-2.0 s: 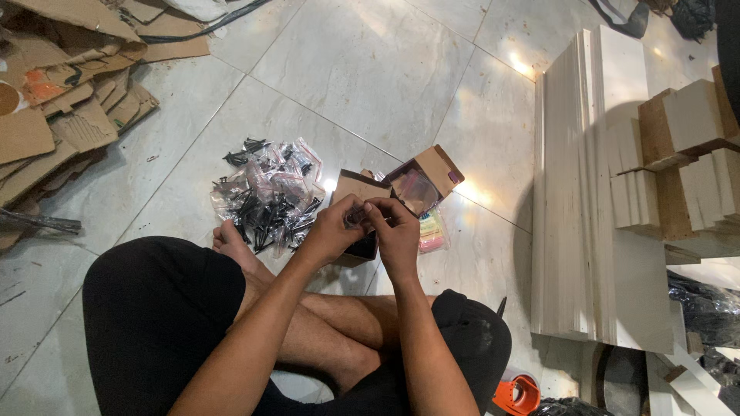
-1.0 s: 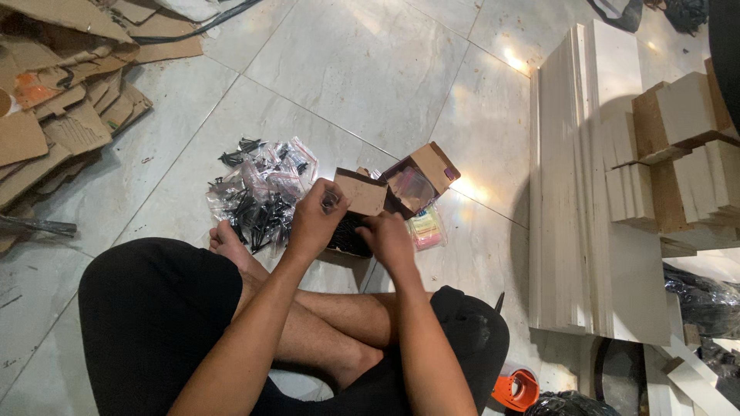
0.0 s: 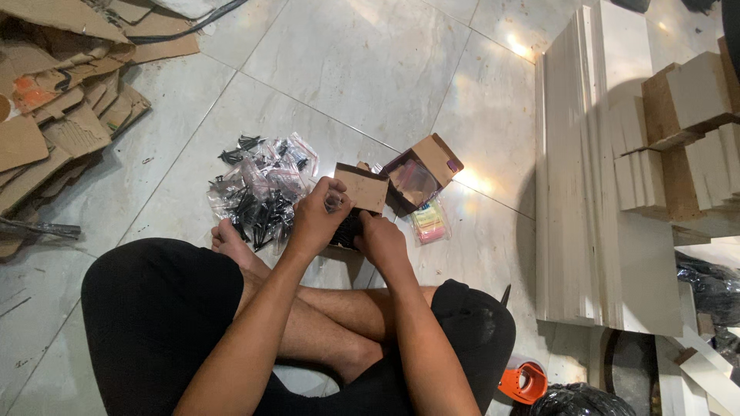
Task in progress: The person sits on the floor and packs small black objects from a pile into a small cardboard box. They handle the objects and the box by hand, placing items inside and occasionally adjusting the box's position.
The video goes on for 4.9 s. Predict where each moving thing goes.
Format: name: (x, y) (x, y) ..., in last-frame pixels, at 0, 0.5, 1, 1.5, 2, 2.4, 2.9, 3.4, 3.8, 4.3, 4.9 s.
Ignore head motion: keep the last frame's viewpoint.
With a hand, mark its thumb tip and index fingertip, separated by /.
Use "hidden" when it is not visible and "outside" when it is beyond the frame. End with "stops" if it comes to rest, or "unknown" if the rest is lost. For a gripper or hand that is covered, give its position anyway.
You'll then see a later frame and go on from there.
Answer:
small clear zip bag: (333, 202) (334, 202) (347, 211) (350, 210) (346, 207) (347, 209) (357, 216) stops
left hand: (352, 204)/(343, 192) (352, 205)/(344, 191) (360, 217)/(358, 200) (360, 220)/(360, 199) (345, 222)/(353, 183) (361, 216)/(352, 188) (354, 203)/(351, 175) (353, 187)/(355, 186) (359, 192)/(359, 189) stops
right hand: (359, 240)/(363, 229) (370, 226)/(369, 219) (369, 206)/(372, 192) (360, 211)/(357, 200) (345, 219)/(346, 214) (357, 209)/(360, 207) (376, 201)/(375, 193) (370, 195)/(375, 188) (374, 193)/(372, 194) (369, 193)/(368, 194) (365, 196)/(362, 195)

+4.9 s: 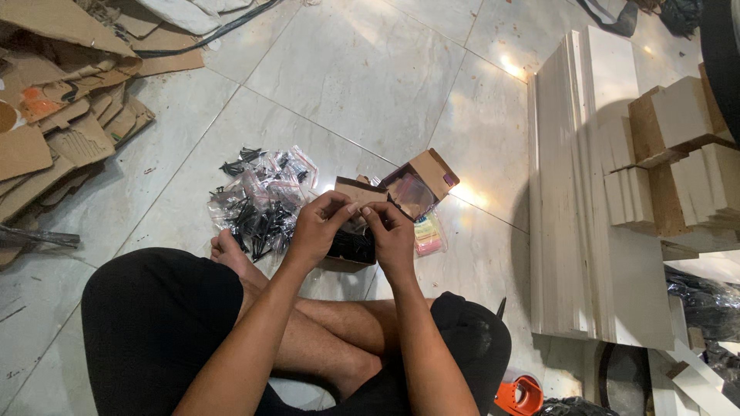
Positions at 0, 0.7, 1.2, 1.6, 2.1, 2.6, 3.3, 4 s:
small clear zip bag: hidden hidden (414, 193) (417, 197) (424, 199) (422, 204) (370, 222) (360, 222)
left hand: (357, 206)/(355, 203) (338, 203)/(341, 205) (316, 192)/(293, 169) (330, 203)/(329, 194) (355, 205)/(355, 201) (350, 210)/(351, 205) (356, 210)/(364, 211) (358, 217)/(359, 216)
right hand: (364, 208)/(361, 207) (360, 213)/(360, 214) (416, 205)/(436, 201) (438, 200)/(438, 204) (442, 195)/(439, 194) (441, 203)/(442, 196) (382, 208)/(380, 217) (358, 214)/(367, 212)

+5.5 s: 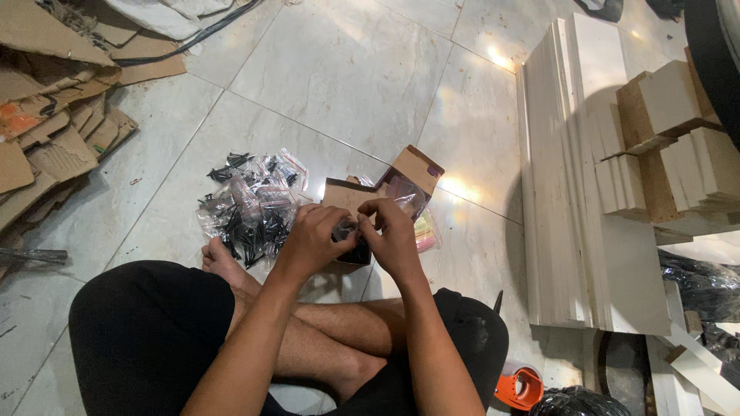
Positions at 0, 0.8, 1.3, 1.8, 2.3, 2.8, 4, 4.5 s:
small clear zip bag: (343, 229) (337, 225) (321, 214) (324, 217) (340, 224) (336, 221) (324, 212) (336, 219)
left hand: (355, 233)/(351, 218) (337, 235)/(340, 222) (336, 222)/(322, 209) (335, 222)/(329, 211) (356, 237)/(351, 221) (354, 229)/(349, 216) (343, 215)/(333, 207) (352, 229)/(346, 216)
right hand: (361, 218)/(361, 212) (339, 232)/(335, 223) (350, 243)/(351, 236) (362, 230)/(363, 226) (351, 211)/(353, 203) (352, 211)/(354, 202) (352, 234)/(353, 231) (342, 215)/(349, 203)

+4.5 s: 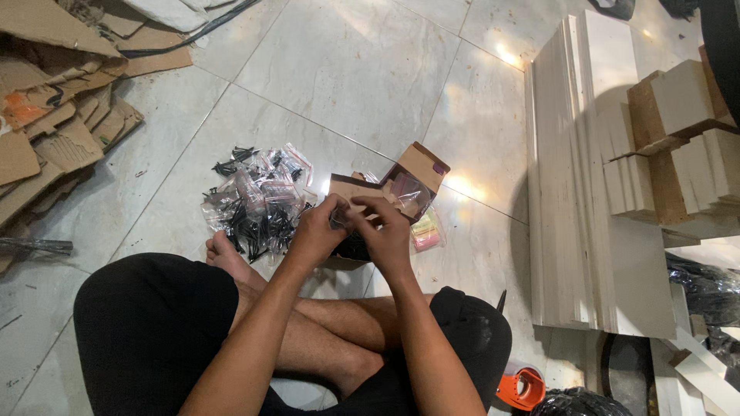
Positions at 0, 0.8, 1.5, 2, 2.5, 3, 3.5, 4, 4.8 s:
small clear zip bag: (340, 216) (333, 211) (328, 213) (333, 213) (330, 212) (329, 213) (335, 218) (325, 212) (328, 213)
left hand: (356, 226)/(350, 213) (357, 213)/(352, 203) (350, 214)/(345, 202) (350, 220)/(348, 195) (349, 218)/(343, 209) (347, 219)/(342, 209) (351, 224)/(348, 214) (345, 215)/(337, 205) (344, 219)/(338, 207)
right hand: (346, 213)/(353, 200) (354, 247)/(353, 232) (375, 204)/(371, 198) (370, 204)/(371, 191) (367, 231)/(373, 227) (362, 222)/(368, 221) (363, 208)/(362, 208) (346, 238)/(346, 229) (368, 223)/(370, 223)

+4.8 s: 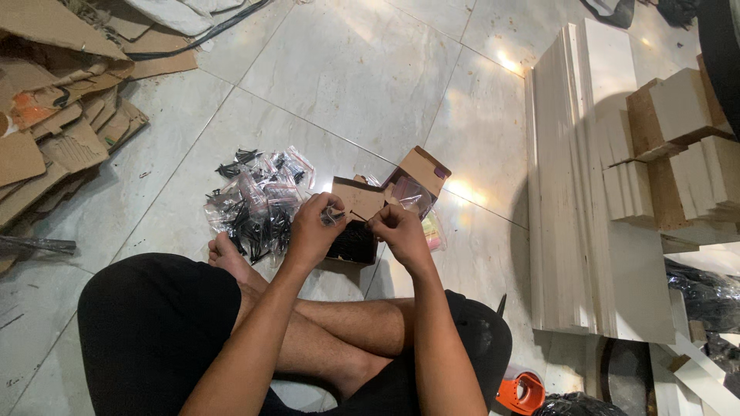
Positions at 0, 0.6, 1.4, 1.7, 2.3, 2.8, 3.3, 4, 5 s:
small clear zip bag: (331, 215) (340, 221) (336, 218) (340, 221) (333, 218) (334, 217) (342, 219) (356, 218) (360, 213)
left hand: (347, 220)/(341, 209) (354, 228)/(350, 215) (350, 225)/(345, 213) (355, 231)/(352, 215) (350, 222)/(343, 210) (349, 223)/(342, 210) (355, 223)/(352, 216) (351, 205)/(357, 191) (355, 208)/(355, 200)
right hand: (370, 224)/(372, 225) (372, 206)/(371, 215) (381, 202)/(384, 210) (349, 213)/(352, 215) (362, 250)/(364, 244) (373, 221)/(374, 221) (350, 219)/(357, 220) (383, 205)/(381, 199) (370, 211)/(374, 196)

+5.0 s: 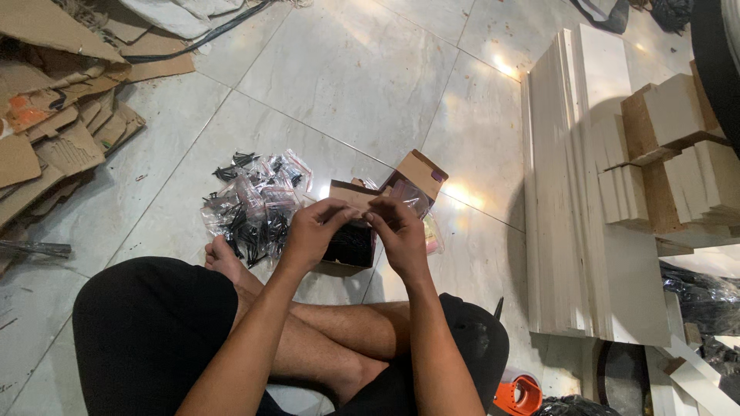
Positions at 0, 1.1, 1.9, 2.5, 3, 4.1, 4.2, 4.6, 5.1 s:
small clear zip bag: (357, 217) (351, 221) (348, 222) (341, 227) (345, 224) hidden hidden hidden hidden
small clear zip bag: hidden hidden hidden hidden hidden (404, 211) (385, 223) (366, 226) (347, 224)
left hand: (353, 211)/(353, 203) (347, 207)/(347, 207) (350, 211)/(348, 210) (336, 204)/(337, 206) (347, 212)/(346, 210) (347, 211)/(348, 200) (354, 218)/(360, 211) (356, 224)/(357, 220) (347, 214)/(344, 216)
right hand: (368, 215)/(372, 200) (358, 214)/(359, 210) (354, 217)/(355, 215) (353, 215)/(354, 215) (357, 218)/(357, 217) (410, 215)/(409, 210) (395, 220)/(399, 223) (386, 215)/(390, 215) (345, 227)/(355, 218)

